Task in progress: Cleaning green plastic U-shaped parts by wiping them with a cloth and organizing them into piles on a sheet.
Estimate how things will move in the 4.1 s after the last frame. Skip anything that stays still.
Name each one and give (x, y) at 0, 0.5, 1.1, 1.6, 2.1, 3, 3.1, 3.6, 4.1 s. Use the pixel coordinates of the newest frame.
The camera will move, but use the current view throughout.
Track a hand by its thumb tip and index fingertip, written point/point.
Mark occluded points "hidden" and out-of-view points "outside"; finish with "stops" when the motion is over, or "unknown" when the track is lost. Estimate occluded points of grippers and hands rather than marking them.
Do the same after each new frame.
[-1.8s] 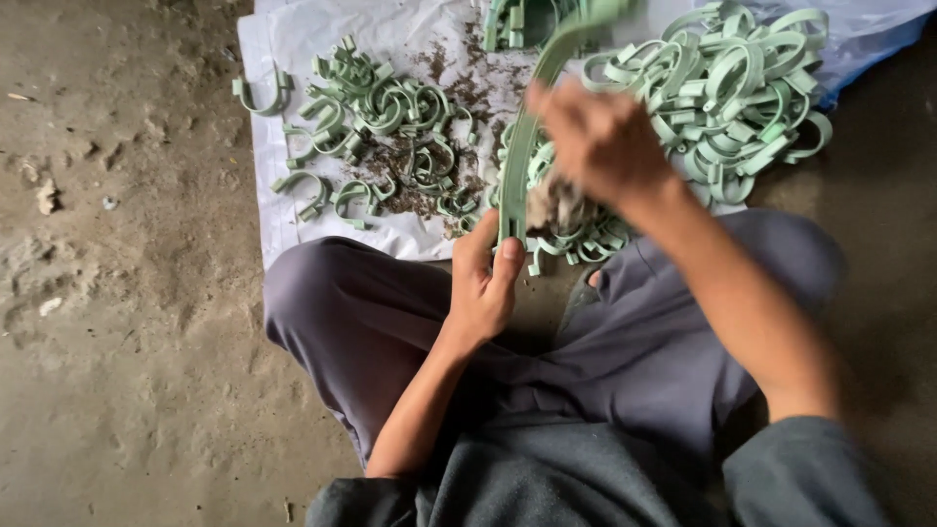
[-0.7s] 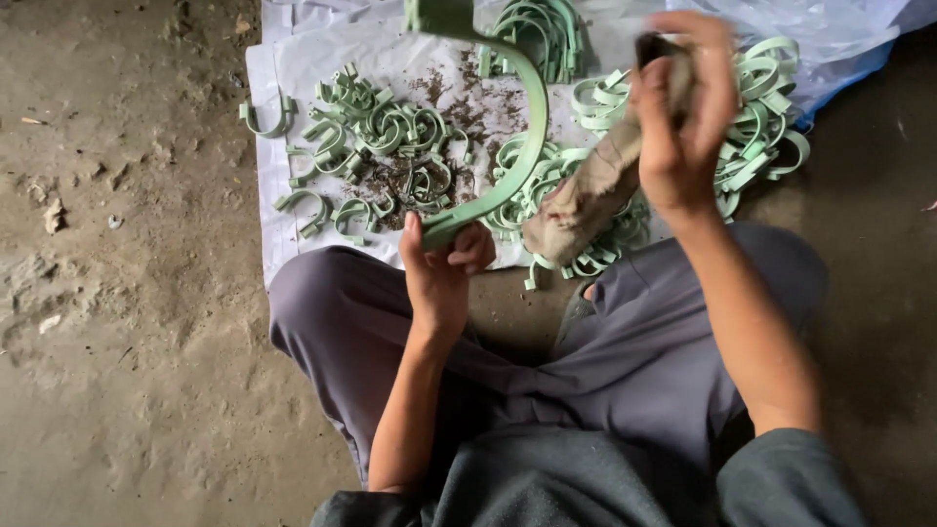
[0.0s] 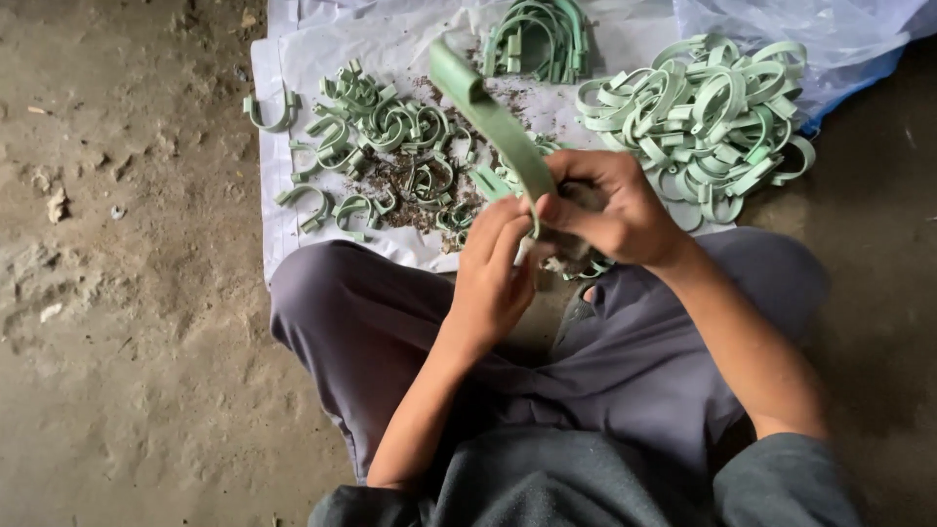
large green U-shaped plastic clamp: (524, 161) (515, 147) (605, 207) (503, 210) (535, 199) (504, 92) (507, 96) (565, 158) (553, 216)
dirty brown cloth: (574, 217) (557, 217) (575, 221) (541, 175) (567, 227) (509, 251) (518, 238) (577, 232) (614, 193)
left hand: (554, 245)/(537, 220) (506, 236)/(514, 222) (506, 264)/(527, 268) (427, 207)/(445, 190) (405, 262)/(411, 203) (483, 228)/(488, 194) (484, 235)/(490, 204) (523, 273)/(520, 235) (438, 286)/(475, 290)
right hand: (533, 209)/(532, 206) (533, 205)/(542, 183) (591, 123)/(588, 111) (535, 196)/(541, 194) (605, 169)/(608, 167) (499, 207)/(506, 212) (515, 188)/(521, 195) (572, 126)/(585, 137) (595, 225)/(568, 154)

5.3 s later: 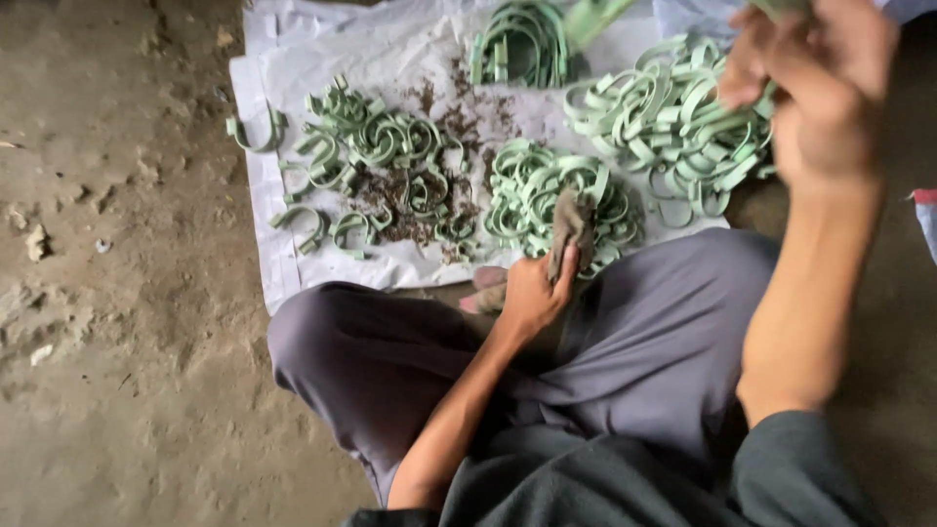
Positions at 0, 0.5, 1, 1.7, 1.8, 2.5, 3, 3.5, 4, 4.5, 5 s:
large green U-shaped plastic clamp: (603, 12) outside (508, 4) stops
dirty brown cloth: (559, 246) (566, 271) (541, 247) (604, 218) (593, 254) (492, 354) (577, 226) (555, 158) (531, 130) (515, 158) (506, 218)
left hand: (573, 251)/(562, 269) (603, 300)/(593, 277) (584, 265)/(562, 242) (589, 293)/(575, 273) (556, 311)/(535, 255) (456, 298)/(480, 292) (485, 232)/(479, 233) (472, 207)/(459, 196) (454, 185)/(439, 137) (450, 141)/(444, 142) (512, 189)/(496, 169)
right hand: (762, 16)/(772, 11) outside (552, 31)/(554, 40) (648, 221)/(650, 211) (647, 258)/(647, 224) (554, 317)/(541, 304) (682, 114)/(645, 129) (650, 54)/(657, 41) (591, 174)/(580, 125) (571, 155)/(572, 151) (539, 210)/(544, 214)

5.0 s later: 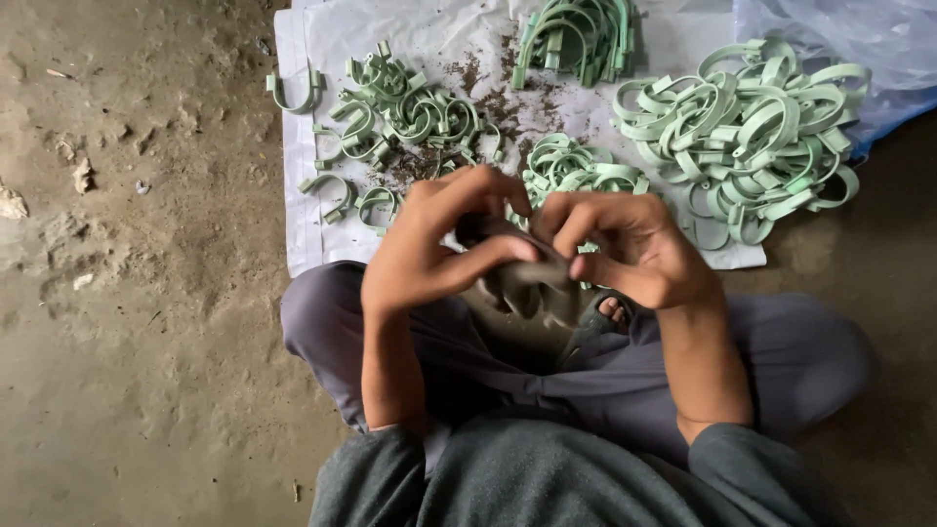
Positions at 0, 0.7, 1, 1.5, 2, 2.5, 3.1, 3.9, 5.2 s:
dirty brown cloth: (527, 271) (577, 244) (558, 260) (548, 265) (578, 230) (542, 261) (538, 232) (544, 283) (544, 244)
left hand: (538, 245)/(525, 216) (561, 222)/(562, 194) (545, 219)/(540, 216) (562, 232)/(537, 219) (583, 254)/(573, 216) (547, 248)/(534, 252) (518, 210)/(519, 212) (540, 220)/(534, 218) (251, 139)/(259, 144)
right hand: (562, 267)/(567, 273) (600, 232)/(592, 245) (600, 239)/(576, 236) (573, 253)/(578, 262) (603, 238)/(596, 240) (568, 253)/(582, 243) (570, 219)/(573, 214) (558, 217)/(563, 205) (576, 166)/(602, 158)

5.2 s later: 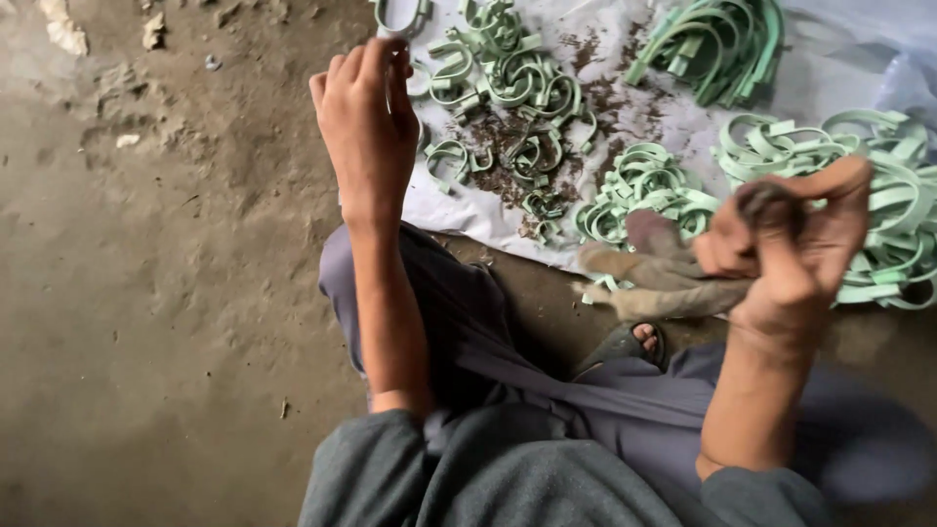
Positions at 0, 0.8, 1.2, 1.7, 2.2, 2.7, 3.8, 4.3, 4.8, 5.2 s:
dirty brown cloth: (681, 271) (710, 241) (725, 267) (743, 286) (651, 337) (643, 319) (704, 289) (688, 278) (696, 288) (700, 298)
pale green U-shaped plastic clamp: hidden hidden (502, 41) (634, 101) (713, 205) (731, 187) (687, 160) (716, 165) (718, 195) (689, 176)
left hand: (400, 59)/(405, 67) (487, 98)/(495, 94) (518, 64)/(509, 54) (628, 165)/(638, 112) (661, 257)/(667, 195) (667, 286)/(660, 214) (636, 267)/(639, 242) (659, 289)/(662, 244) (646, 295)/(658, 261) (653, 274)/(670, 235)
right hand: (752, 202)/(796, 205) (850, 202)/(867, 173) (873, 212)/(896, 192) (749, 226)/(786, 186) (714, 218)/(674, 229) (682, 214)/(651, 162) (746, 227)/(744, 195) (685, 248)/(678, 229) (682, 255)/(684, 244) (663, 274)/(660, 272)

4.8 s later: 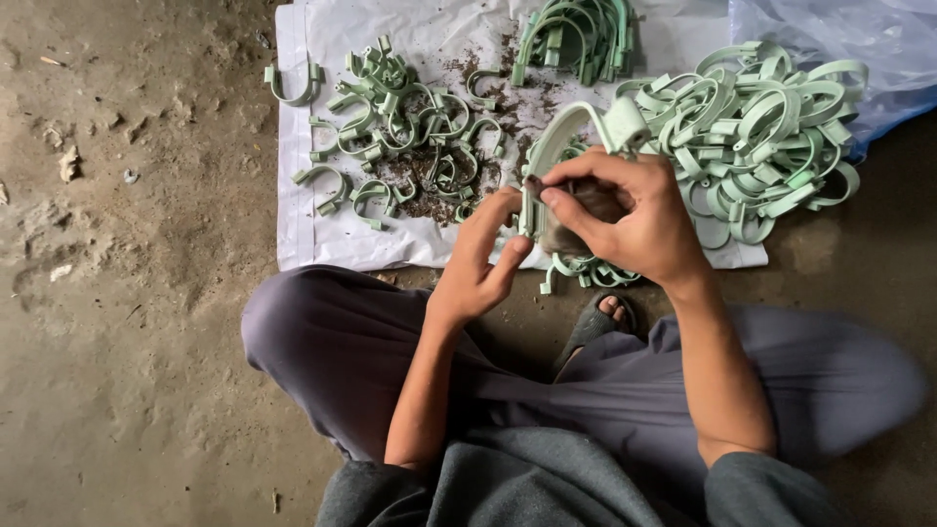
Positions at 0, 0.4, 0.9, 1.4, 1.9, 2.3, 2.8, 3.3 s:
dirty brown cloth: (574, 220) (580, 228) (571, 243) (576, 241) (581, 234) (578, 226) (574, 248) (573, 245)
pale green U-shaped plastic clamp: (556, 129) (535, 123) (551, 127) (545, 119) (554, 126) (567, 144) (573, 154) (569, 154)
left hand: (528, 238)/(538, 208) (539, 223)/(543, 183) (513, 224)/(546, 203) (548, 240)/(542, 208) (554, 247)/(553, 222) (541, 242)/(555, 229) (544, 249)/(553, 244) (535, 250)/(544, 248)
right hand: (550, 193)/(547, 183) (542, 217)/(537, 215) (550, 192)/(545, 183) (552, 185)/(549, 183) (556, 189)/(551, 185) (558, 165)/(554, 163) (576, 158)/(570, 155) (572, 161)/(568, 163)

